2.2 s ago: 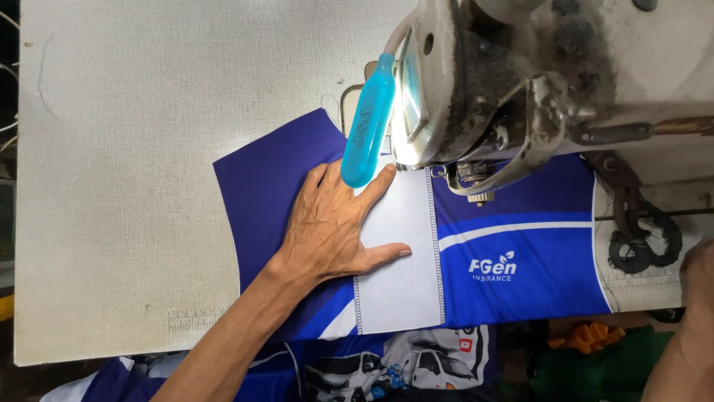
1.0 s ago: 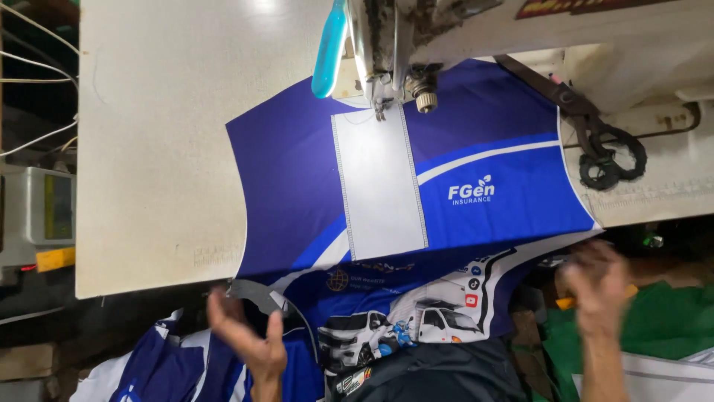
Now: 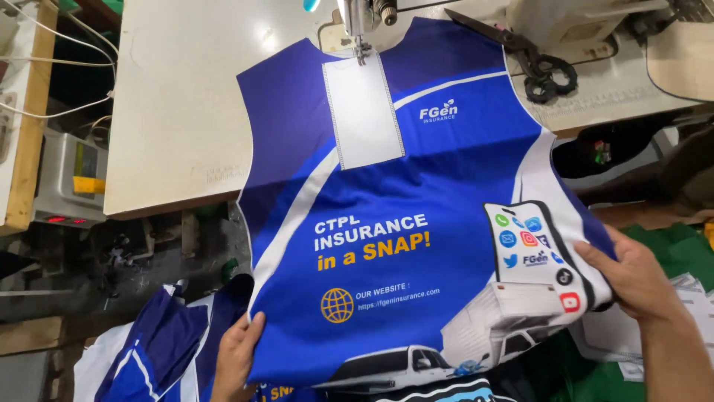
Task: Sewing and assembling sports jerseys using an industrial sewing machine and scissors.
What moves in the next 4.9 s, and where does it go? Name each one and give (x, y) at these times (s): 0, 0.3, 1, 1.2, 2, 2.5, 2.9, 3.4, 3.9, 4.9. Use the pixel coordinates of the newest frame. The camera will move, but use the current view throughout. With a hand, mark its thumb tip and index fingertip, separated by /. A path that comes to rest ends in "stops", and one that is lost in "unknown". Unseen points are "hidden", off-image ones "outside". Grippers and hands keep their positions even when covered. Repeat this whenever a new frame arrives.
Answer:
blue printed jersey panel: (396, 218) (388, 210) (390, 209) (389, 209) (383, 207) (381, 207) (380, 206) (380, 204) (381, 202) (378, 173)
left hand: (261, 312)/(276, 304) (278, 285)/(285, 279) (279, 213)/(256, 186) (278, 212)/(256, 186) (350, 176)/(347, 165) (346, 168)/(344, 166) (344, 167)/(343, 167) (344, 167)/(342, 166) (345, 167)/(342, 167) (353, 154)/(348, 130)
right hand: (574, 245)/(573, 230) (535, 235)/(535, 229) (514, 154)/(520, 131) (514, 155)/(520, 130) (401, 166)/(398, 157) (400, 164)/(397, 155) (400, 164)/(397, 159) (400, 164)/(398, 160) (401, 163)/(398, 158) (398, 154)/(398, 150)

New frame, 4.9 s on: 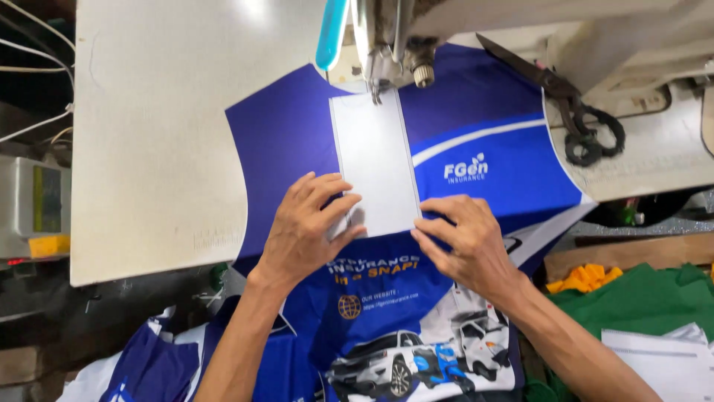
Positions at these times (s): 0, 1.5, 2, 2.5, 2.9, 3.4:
blue printed jersey panel: (390, 251) (383, 210) (383, 209) (384, 207) (383, 208) (376, 189)
white rectangular placket piece: (375, 164) (365, 129) (364, 127) (364, 126) (364, 127) (361, 113)
left hand: (362, 224)/(357, 200) (360, 207)/(357, 190) (360, 197)/(353, 202) (363, 195)/(352, 199) (360, 203)/(361, 171) (355, 185)/(356, 154)
right hand: (415, 229)/(415, 225) (412, 204)/(407, 194) (416, 196)/(411, 196) (413, 202)/(410, 198) (409, 213)/(410, 202) (402, 188)/(404, 180)

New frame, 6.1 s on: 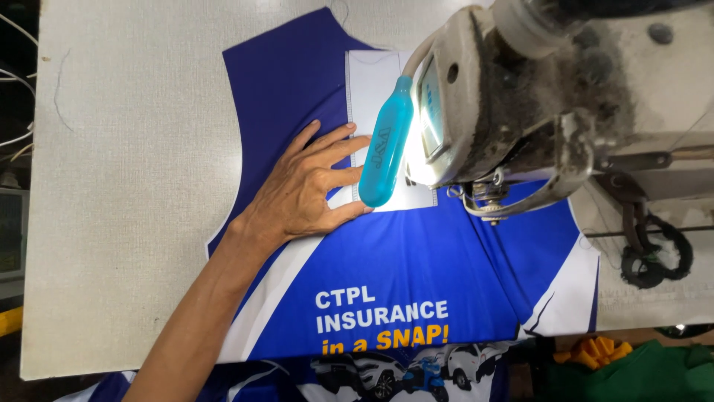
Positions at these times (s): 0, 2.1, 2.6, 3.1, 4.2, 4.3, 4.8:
blue printed jersey panel: (396, 246) (448, 254) (449, 251) (452, 256) (370, 209) (365, 203) (364, 214)
white rectangular placket piece: (385, 131) (360, 197) (358, 195) (359, 204) (420, 232) stops
left hand: (373, 207)/(371, 181) (393, 214)/(394, 178) (392, 213)/(393, 176) (360, 195)/(370, 168) (370, 281)/(346, 228) (398, 283)/(390, 224) (404, 293)/(396, 221)

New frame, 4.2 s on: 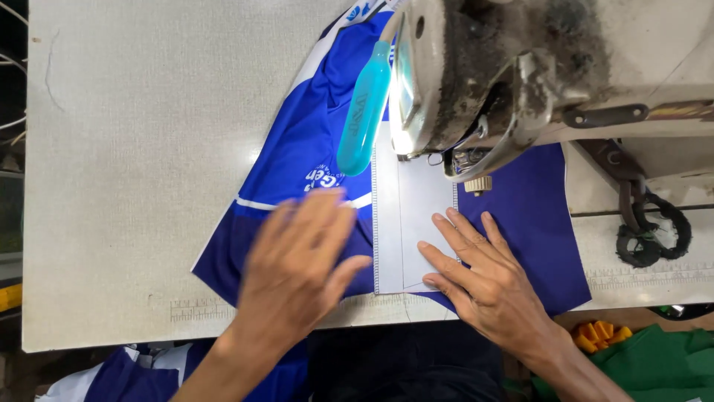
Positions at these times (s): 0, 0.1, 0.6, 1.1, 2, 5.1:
blue printed jersey panel: (363, 184) (358, 178) (358, 190) (356, 194) (346, 181) (305, 68)
white rectangular placket piece: (414, 207) (415, 206) (414, 204) (413, 201) (412, 189) (401, 48)
left hand: (363, 256)/(338, 203) (391, 258)/(382, 198) (398, 268)/(389, 196) (397, 266)/(391, 197) (395, 262)/(388, 199) (386, 107)/(395, 71)
right hand: (428, 281)/(419, 246) (428, 280)/(419, 246) (428, 282)/(417, 247) (427, 282)/(416, 245) (437, 266)/(418, 246) unknown

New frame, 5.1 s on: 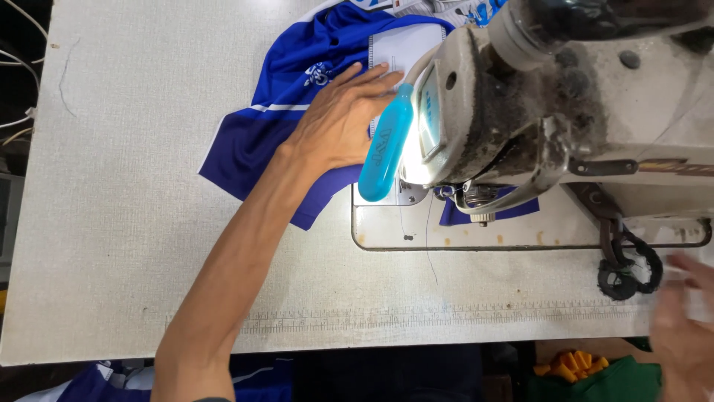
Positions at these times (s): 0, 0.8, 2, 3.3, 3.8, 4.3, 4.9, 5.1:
blue printed jersey panel: (318, 95) (164, 189) (157, 225) (150, 240) (208, 234) (206, 239) (197, 255) (204, 263)
white rectangular placket piece: (407, 84) (212, 239) (245, 268) (220, 270) (311, 300) (303, 304) (296, 271) (306, 248)
large black-handled scissors: (608, 221) (486, 319) (372, 350) (371, 354) (538, 281) (569, 225) (568, 212) (568, 212)
left hand: (390, 135)/(400, 104) (285, 266)/(196, 231) (295, 264)/(274, 211) (265, 251)/(238, 205) (355, 323)/(372, 271) (141, 227)/(135, 191) (151, 287)/(92, 257) (182, 312)/(114, 285)

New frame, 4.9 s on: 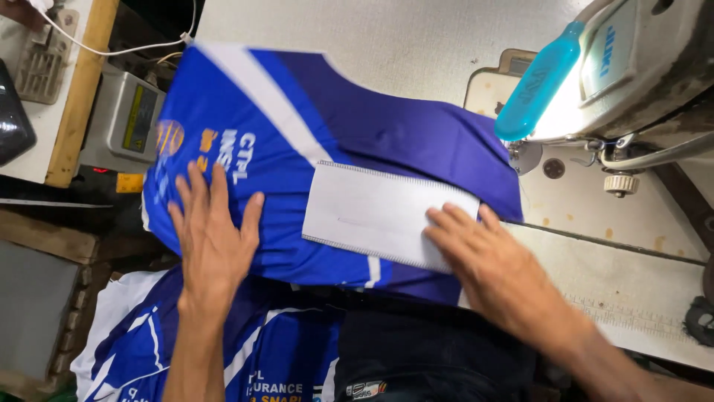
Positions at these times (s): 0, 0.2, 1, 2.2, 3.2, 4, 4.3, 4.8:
blue printed jersey panel: (307, 179) (311, 188) (362, 193) (530, 300) (530, 284) (537, 293) (526, 289) (517, 290)
white rectangular placket piece: (390, 216) (404, 196) (419, 165) (485, 263) (480, 254) (486, 265) (475, 262) (471, 262)
left hand: (262, 199)/(221, 162) (282, 228)/(232, 191) (383, 219)/(391, 179) (441, 274)/(431, 226) (429, 244)/(429, 182) (517, 238)/(531, 249) (493, 228)/(494, 236) (515, 250)/(511, 213)
right hand: (446, 259)/(426, 227) (467, 225)/(446, 202) (489, 251)/(460, 225) outside (563, 258)/(588, 219) (547, 267)/(561, 226) stops

